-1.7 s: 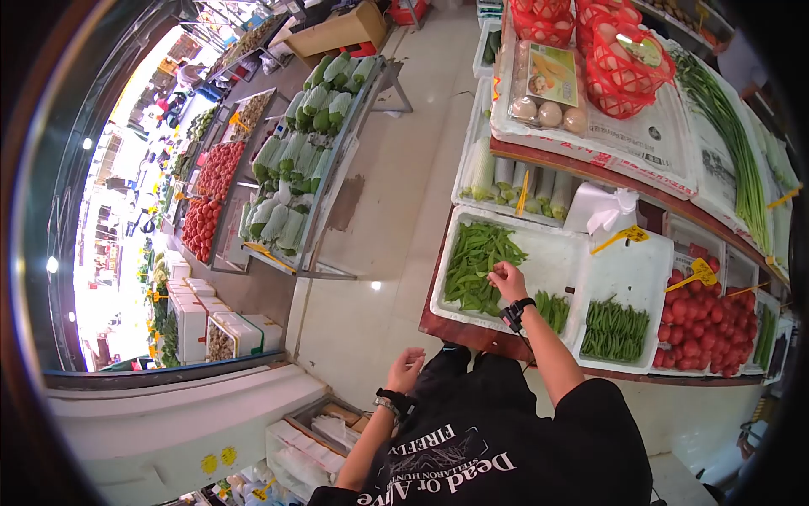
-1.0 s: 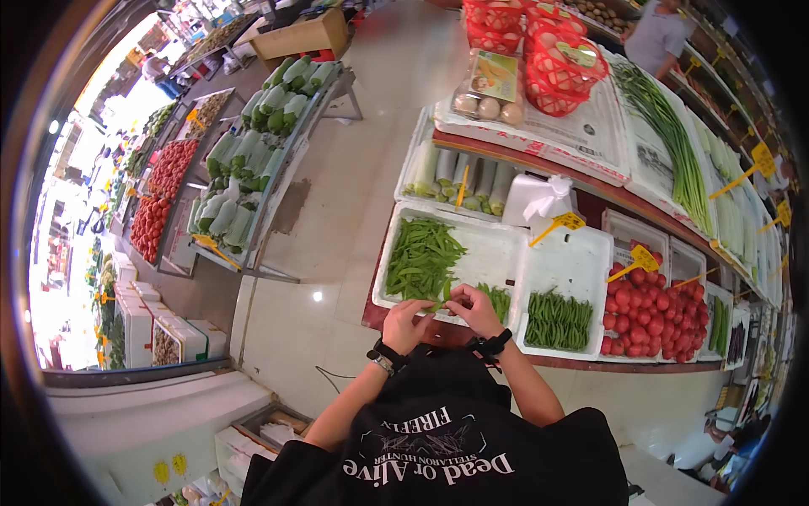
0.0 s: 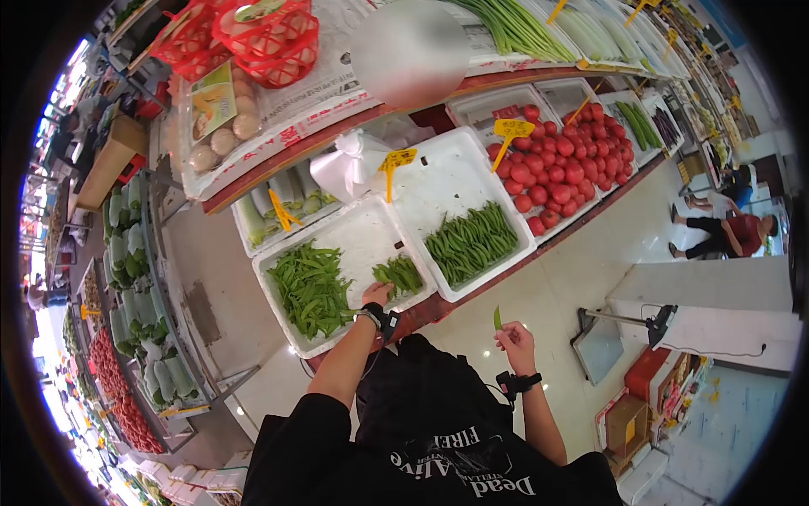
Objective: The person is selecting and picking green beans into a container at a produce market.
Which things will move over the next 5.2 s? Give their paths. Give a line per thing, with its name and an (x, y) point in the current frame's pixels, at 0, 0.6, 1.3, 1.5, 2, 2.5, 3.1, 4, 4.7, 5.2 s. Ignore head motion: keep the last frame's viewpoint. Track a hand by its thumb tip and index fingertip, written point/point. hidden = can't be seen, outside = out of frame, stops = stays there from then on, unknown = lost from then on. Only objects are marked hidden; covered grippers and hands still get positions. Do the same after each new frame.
flat green bean pod: (497, 319) (481, 328) (407, 314) (389, 287) hidden hidden hidden hidden hidden hidden
left hand: (390, 283)/(386, 282) (400, 292)/(400, 293) (402, 308)/(403, 310) (388, 284)/(387, 287) (397, 282)/(392, 283) (357, 300)/(350, 291) (311, 318)/(302, 309) (298, 315)/(294, 314) (314, 309)/(311, 299) (309, 310)/(306, 305)
right hand: (500, 333)/(501, 331) (484, 341)/(486, 337) (429, 347)/(427, 330) (447, 348)/(445, 335) (475, 363)/(476, 353) (464, 351)/(464, 339) (455, 347)/(454, 335) (453, 345)/(453, 335) (457, 354)/(456, 344) (468, 353)/(467, 344)

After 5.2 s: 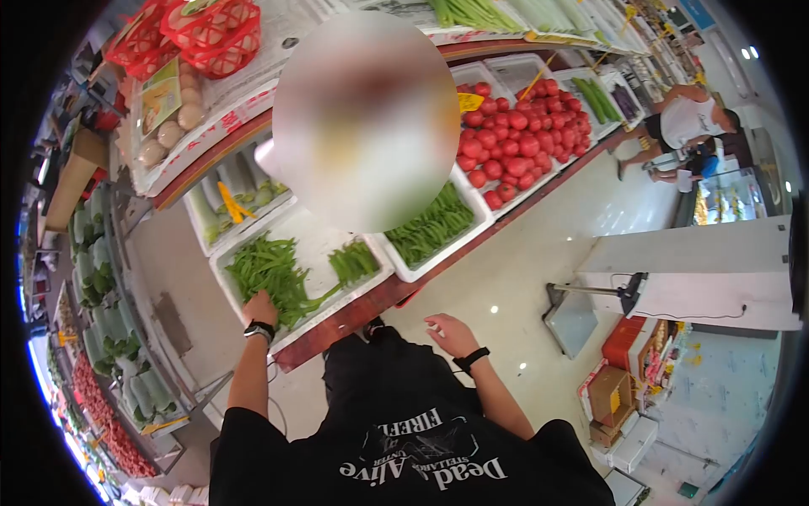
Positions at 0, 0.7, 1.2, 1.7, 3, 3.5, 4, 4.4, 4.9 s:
flat green bean pod: hidden (299, 275) (343, 261) hidden hidden hidden hidden hidden hidden
left hand: (269, 303)/(265, 298) (296, 276)/(291, 274) (350, 267)/(345, 266) (292, 297)/(286, 293) (257, 290)/(253, 290) (331, 274)/(325, 270) (328, 291)/(324, 290) (275, 340)/(271, 338) (264, 315)/(256, 306)
right hand: (431, 332)/(429, 322) (430, 327)/(429, 319) (449, 346)/(449, 337) (427, 337)/(425, 328) (435, 335)/(433, 326) (433, 334)/(432, 325) (440, 333)/(440, 324) (415, 311)/(413, 301) (403, 325)/(400, 316)

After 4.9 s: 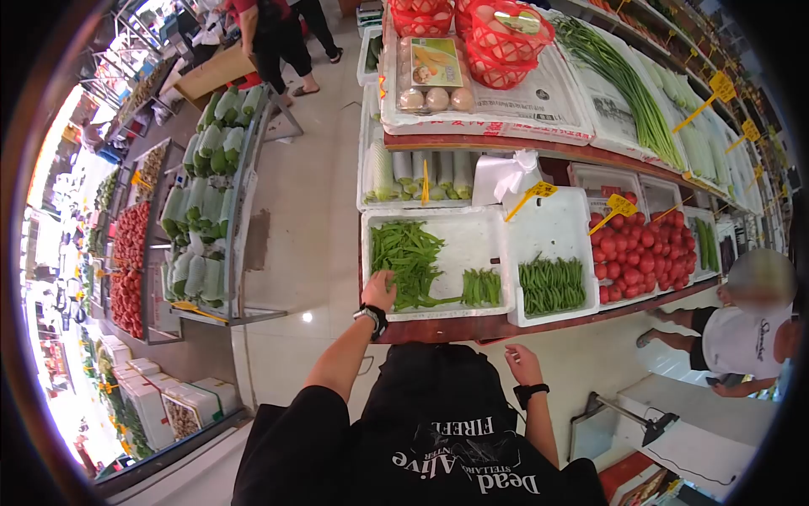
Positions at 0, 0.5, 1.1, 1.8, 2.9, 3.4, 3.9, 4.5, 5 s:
flat green bean pod: hidden hidden hidden (403, 247) (472, 281) hidden hidden hidden hidden
left hand: (394, 286)/(392, 275) (397, 262)/(407, 249) (400, 250)/(405, 248) (409, 249)/(406, 248) (471, 285)/(469, 283) (463, 284)/(462, 281) (397, 277)/(396, 272) (397, 281)/(398, 267) (396, 268)/(393, 261)
right hand: (508, 355)/(509, 347) (511, 386)/(515, 379) (501, 407)/(504, 401) (505, 405)/(508, 398) (505, 413)/(508, 408) (503, 414)/(504, 410) (502, 381)/(503, 375) (507, 389)/(509, 383) (506, 401)/(508, 396)

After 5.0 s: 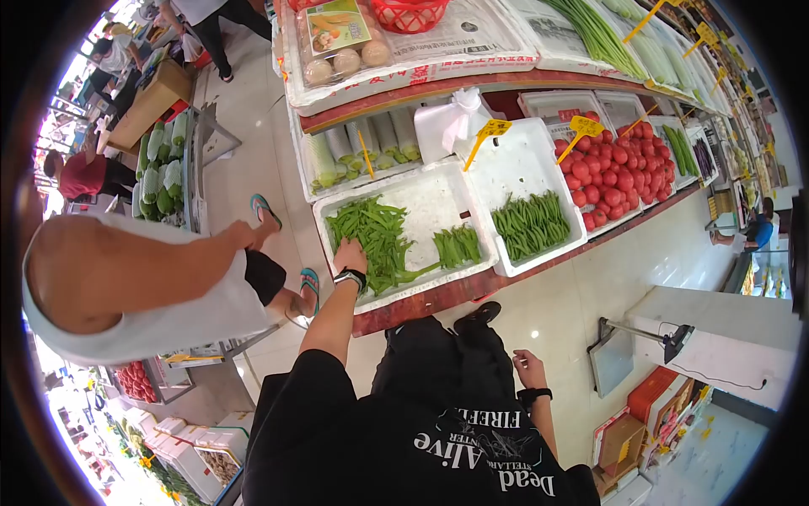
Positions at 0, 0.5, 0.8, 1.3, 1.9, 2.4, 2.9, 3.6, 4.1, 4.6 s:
flat green bean pod: hidden (344, 253) (348, 255) (383, 261) (445, 243) (450, 242) hidden hidden hidden hidden
left hand: (362, 253)/(358, 246) (352, 252)/(346, 251) (351, 256)/(343, 251) (390, 264)/(389, 257) (447, 247)/(446, 245) (452, 246)/(450, 244) (473, 252)/(467, 259) (469, 248)/(464, 248) (472, 258)/(465, 264) (454, 250)/(452, 252)
right hand: (516, 359)/(516, 353) (512, 355)/(512, 349) (510, 354)/(511, 347) (510, 359)/(511, 352) (520, 376)/(521, 370) (515, 388)/(517, 382) (518, 379)/(520, 373) (516, 382)/(518, 377) stops

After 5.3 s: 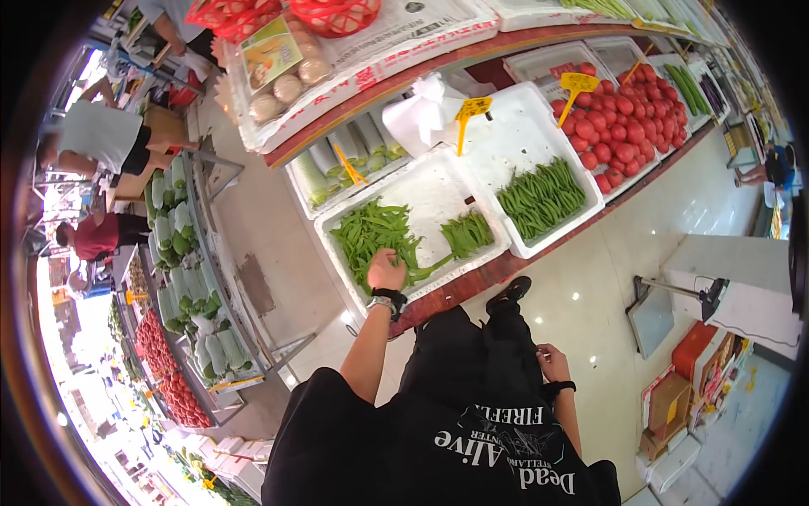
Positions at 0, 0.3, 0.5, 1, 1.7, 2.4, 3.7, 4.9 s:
left hand: (402, 262)/(394, 253) (371, 270)/(365, 259) (368, 262)/(365, 258) (346, 235)/(342, 234) (454, 242)/(450, 243) (410, 274)/(409, 266) (427, 264)/(424, 263) (410, 263)/(407, 260)

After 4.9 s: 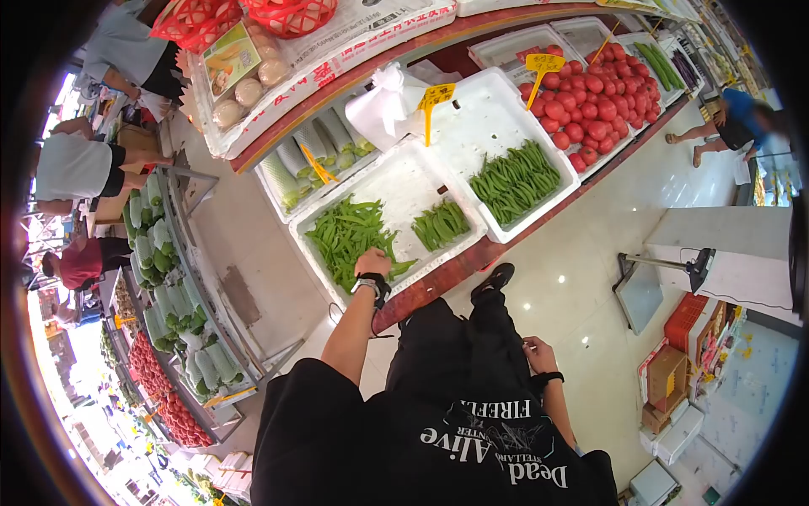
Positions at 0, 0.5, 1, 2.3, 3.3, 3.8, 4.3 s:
flat green bean pod: (402, 267) (402, 267) (404, 261) (402, 270) (413, 231) hidden hidden
left hand: (387, 258)/(384, 255) (395, 268)/(397, 258) (398, 263)/(397, 261) (394, 275)/(398, 272) (416, 232)/(413, 234) (403, 254)/(402, 249) (379, 274)/(386, 271)

